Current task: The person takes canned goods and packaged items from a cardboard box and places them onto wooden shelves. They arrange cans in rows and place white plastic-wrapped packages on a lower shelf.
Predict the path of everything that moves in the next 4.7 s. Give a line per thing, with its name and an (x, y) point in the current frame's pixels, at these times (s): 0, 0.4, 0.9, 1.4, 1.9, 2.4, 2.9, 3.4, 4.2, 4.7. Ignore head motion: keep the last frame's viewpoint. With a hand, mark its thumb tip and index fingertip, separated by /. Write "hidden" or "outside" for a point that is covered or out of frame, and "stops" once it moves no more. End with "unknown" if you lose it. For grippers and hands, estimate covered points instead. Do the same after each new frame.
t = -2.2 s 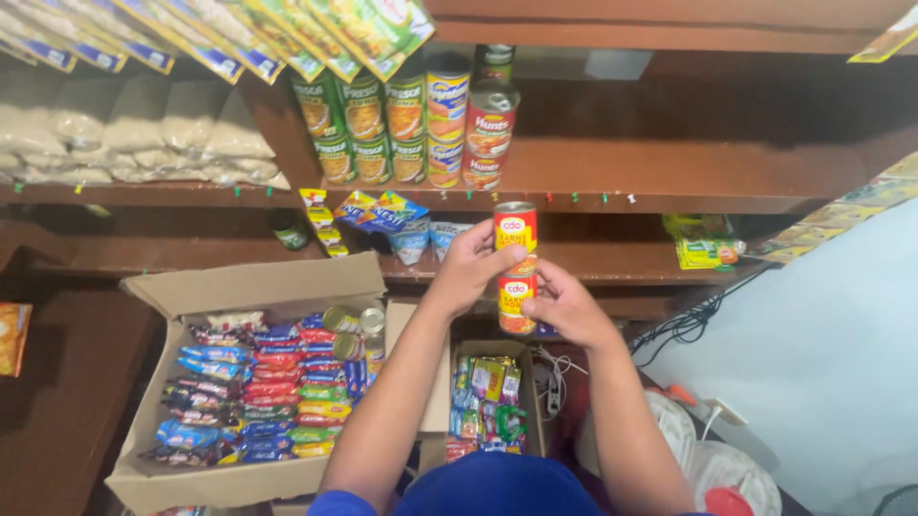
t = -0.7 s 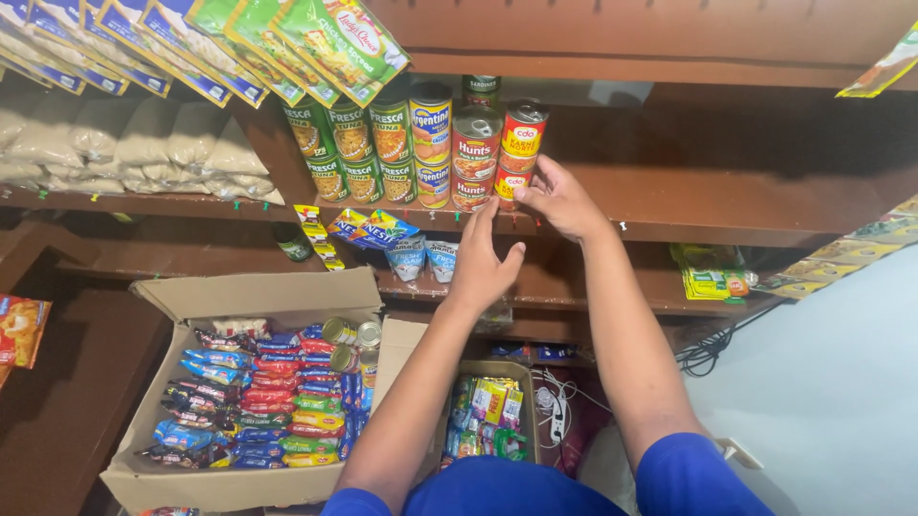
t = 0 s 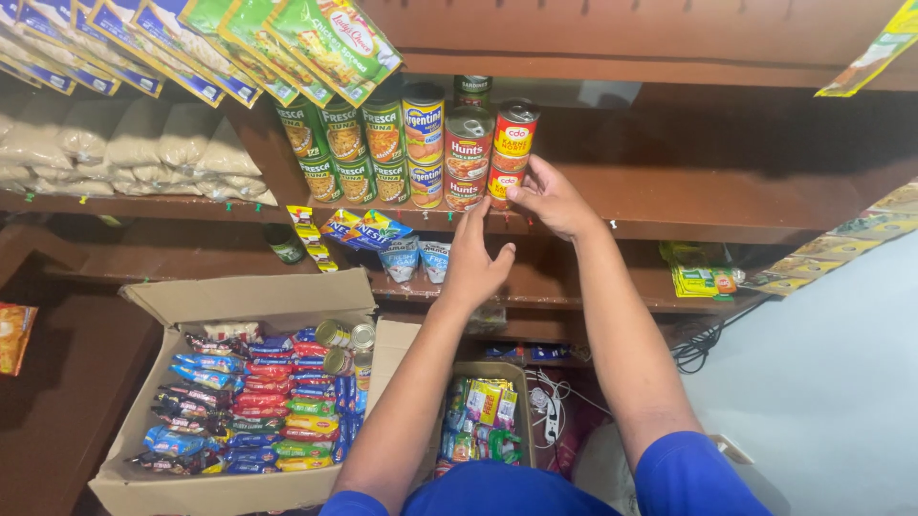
stack of two red and yellow CDO cans: (511, 153) (510, 158) (505, 155) (513, 191) stops
stack of yellow and blue Reno cans: (336, 347) (336, 347) (336, 347) (336, 347) (336, 347) (336, 347) (336, 347) (336, 347) (334, 364) (327, 370)
left hand: (510, 247)/(484, 196) (511, 250)/(485, 196) (506, 244)/(477, 193) (468, 282)/(447, 239) (408, 377)/(398, 353) (356, 405)/(348, 393) (346, 393)/(335, 377) (357, 377)/(323, 369) (358, 381)/(334, 363) (346, 390)/(343, 368)
right hand: (508, 190)/(503, 158) (508, 189)/(503, 159) (503, 188)/(500, 156) (554, 165)/(553, 150) (421, 327)/(422, 320) (345, 421)/(349, 397) (347, 419)/(376, 391) (338, 395)/(363, 366) (343, 407)/(355, 381) (357, 368)/(362, 383)

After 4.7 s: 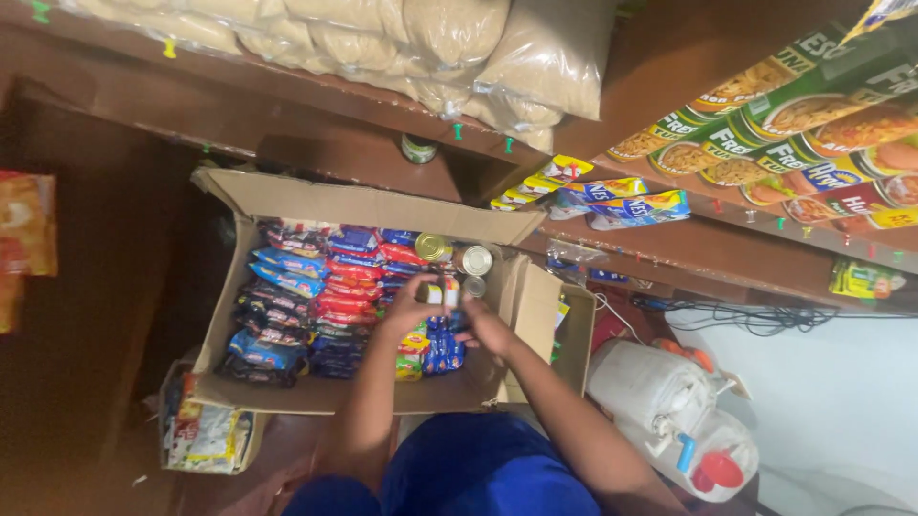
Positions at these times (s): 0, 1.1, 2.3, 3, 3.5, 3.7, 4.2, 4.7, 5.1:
stack of yellow and blue Reno cans: (440, 292) (443, 253) (439, 308) (523, 349) (540, 346) (542, 359) (527, 355) (546, 380) (560, 387)
left hand: (448, 311)/(439, 279) (449, 265)/(421, 255) (456, 323)/(452, 295) (514, 365)/(517, 336) (508, 324)/(504, 325) (486, 304)/(492, 276) (508, 266)/(514, 268) (536, 289)/(539, 275) (550, 291)/(556, 305)
right hand: (469, 295)/(461, 303) (446, 341)/(464, 317) (461, 290)/(447, 275) (530, 307)/(509, 283) (569, 283)/(509, 294) (563, 285)/(497, 312) (559, 296)/(479, 319) (572, 320)/(504, 313) (584, 328)/(515, 322)

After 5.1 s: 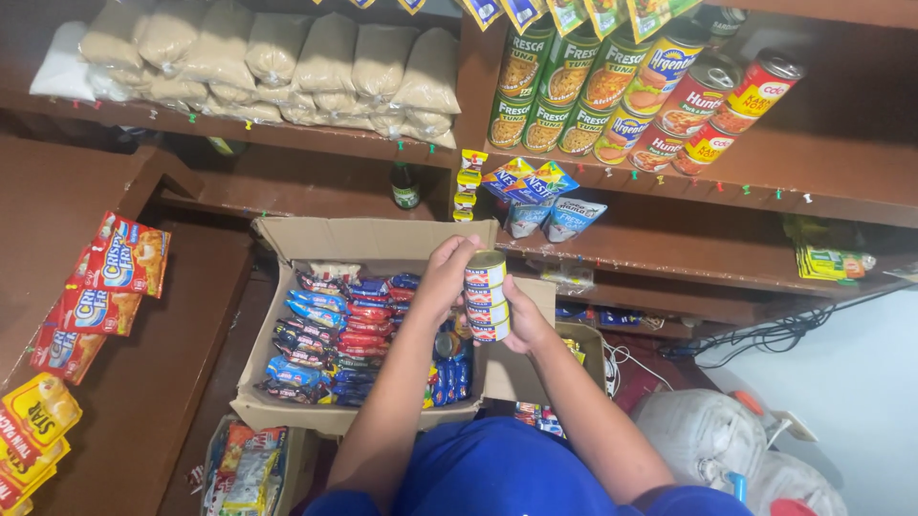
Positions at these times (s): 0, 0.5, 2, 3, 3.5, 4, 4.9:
stack of yellow and blue Reno cans: (486, 297) (500, 277) (630, 265) (639, 268) (640, 269) (642, 266) (702, 252)
left hand: (472, 239)/(483, 253) (491, 270)/(486, 252) (635, 263)/(632, 212) (644, 280)/(644, 222) (642, 281)/(644, 233) (646, 292)/(643, 236) (658, 293)/(656, 235)
right hand: (513, 273)/(467, 283) (507, 272)/(505, 252) (622, 303)/(646, 259) (634, 306)/(651, 262) (638, 307)/(652, 264) (641, 310)/(679, 261) (691, 289)/(718, 251)

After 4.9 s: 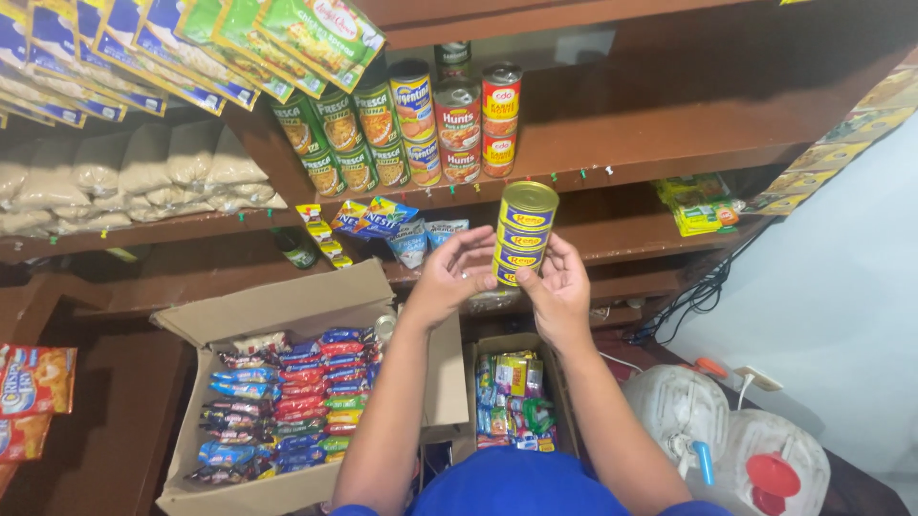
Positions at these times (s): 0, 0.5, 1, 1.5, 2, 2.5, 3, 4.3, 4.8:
stack of yellow and blue Reno cans: (524, 235) (546, 188) (548, 126) (529, 123) (526, 113) (527, 110) (526, 116) (536, 143) (536, 143)
left hand: (496, 281)/(489, 232) (528, 219)/(524, 194) (534, 156)/(525, 132) (508, 175)/(500, 141) (512, 181)/(506, 146) (520, 181)/(509, 142) (523, 185)/(512, 148) (381, 402)/(369, 396) (389, 393)/(369, 372)
right hand: (520, 269)/(539, 231) (545, 223)/(565, 186) (546, 158)/(563, 124) (527, 153)/(541, 120) (525, 145)/(531, 115) (523, 145)/(532, 111) (523, 151)/(531, 116) (403, 359)/(396, 349) (379, 390)/(393, 365)

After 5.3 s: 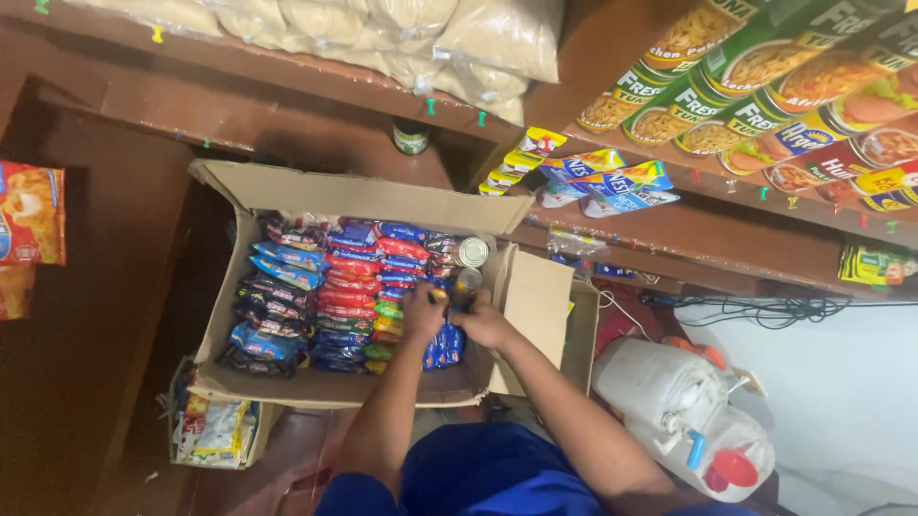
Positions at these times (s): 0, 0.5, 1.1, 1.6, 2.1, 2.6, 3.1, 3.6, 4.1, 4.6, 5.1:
stack of small red and yellow cans: (470, 258) (470, 258) (483, 254) (479, 298) (547, 301) (580, 353) (600, 400) (587, 385) (578, 375) (578, 377) (572, 368)
left hand: (446, 300)/(430, 284) (486, 245)/(482, 245) (483, 258)/(467, 251) (464, 267)/(482, 270) (506, 303)/(486, 278) (568, 341)/(527, 305) (585, 365)/(542, 328) (576, 356)/(531, 310) (571, 353)/(519, 288) (570, 352)/(517, 286) (568, 349)/(515, 278)
right hand: (452, 315)/(473, 289) (481, 305)/(493, 287) (487, 308)/(488, 291) (488, 321)/(504, 260) (563, 270)/(533, 245) (599, 295)/(549, 245) (614, 324)/(556, 257) (597, 320)/(550, 262) (591, 306)/(552, 259) (576, 310)/(553, 260) (570, 299)/(553, 263)

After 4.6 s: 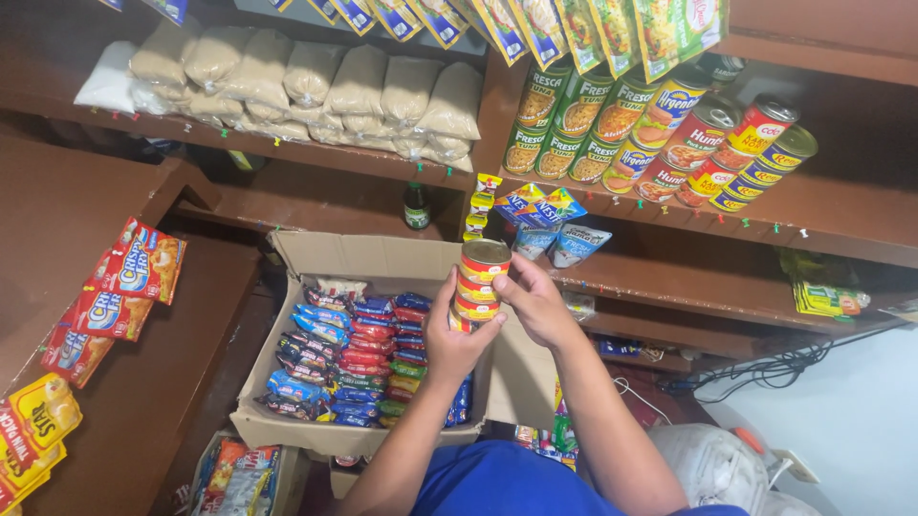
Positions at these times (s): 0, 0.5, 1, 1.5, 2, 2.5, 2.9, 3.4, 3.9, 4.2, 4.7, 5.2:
stack of small red and yellow cans: (479, 285) (478, 284) (477, 280) (474, 279) (483, 279) (470, 285) (476, 289) (475, 291) (478, 285) (486, 284) (605, 290) (833, 185)
left hand: (503, 317)/(457, 267) (502, 315)/(457, 265) (502, 312)/(456, 263) (498, 310)/(455, 263) (420, 304)/(432, 267) (462, 280)/(442, 259) (462, 273)/(460, 262) (454, 270)/(458, 260) (466, 268)/(466, 230) (480, 276)/(481, 245) (601, 289)/(602, 248) (736, 272)/(726, 229)
right hand: (497, 278)/(484, 256) (495, 275)/(485, 259) (491, 272)/(483, 258) (489, 274)/(482, 254) (500, 274)/(493, 252) (483, 294)/(475, 277) (482, 300)/(475, 276) (484, 298)/(475, 276) (487, 293)/(477, 273) (493, 292)/(487, 269) (602, 310)/(607, 276) (827, 198)/(835, 172)

